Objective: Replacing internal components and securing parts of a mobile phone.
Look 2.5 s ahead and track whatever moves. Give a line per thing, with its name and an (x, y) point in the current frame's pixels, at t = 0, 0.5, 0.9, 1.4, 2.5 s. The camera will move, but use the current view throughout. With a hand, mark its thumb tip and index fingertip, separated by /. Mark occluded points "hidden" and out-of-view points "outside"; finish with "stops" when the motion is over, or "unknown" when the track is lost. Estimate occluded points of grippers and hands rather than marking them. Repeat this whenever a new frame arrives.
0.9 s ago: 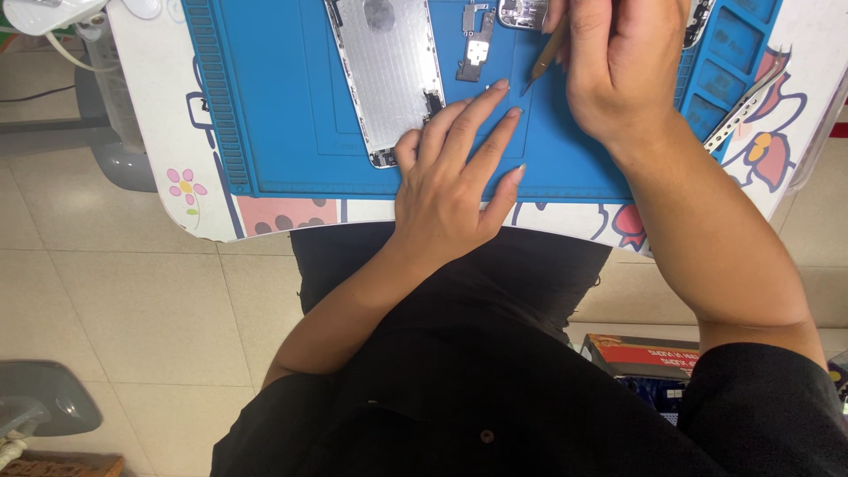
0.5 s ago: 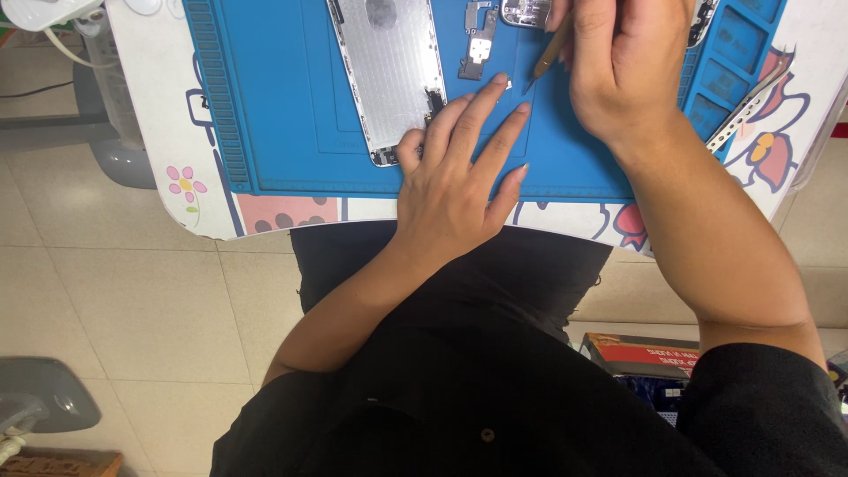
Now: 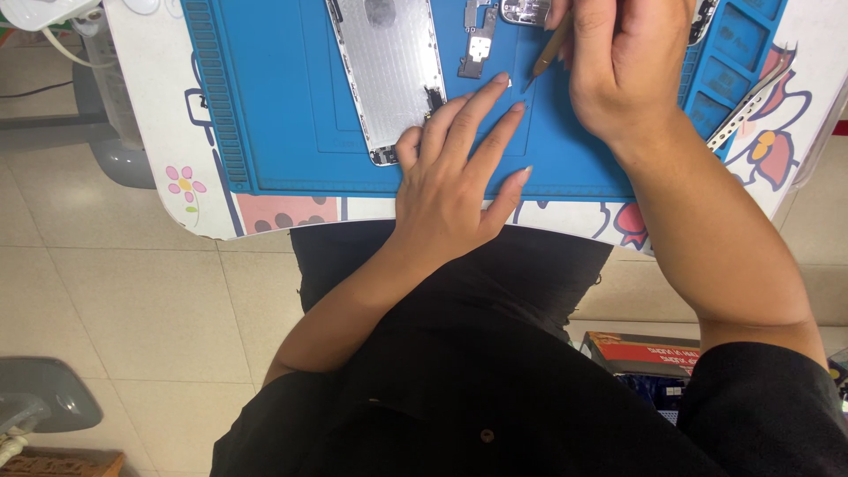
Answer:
left hand: (524, 176)/(514, 111) (522, 174)/(517, 108) (529, 174)/(532, 114) (527, 173)/(525, 110) (522, 170)/(520, 113)

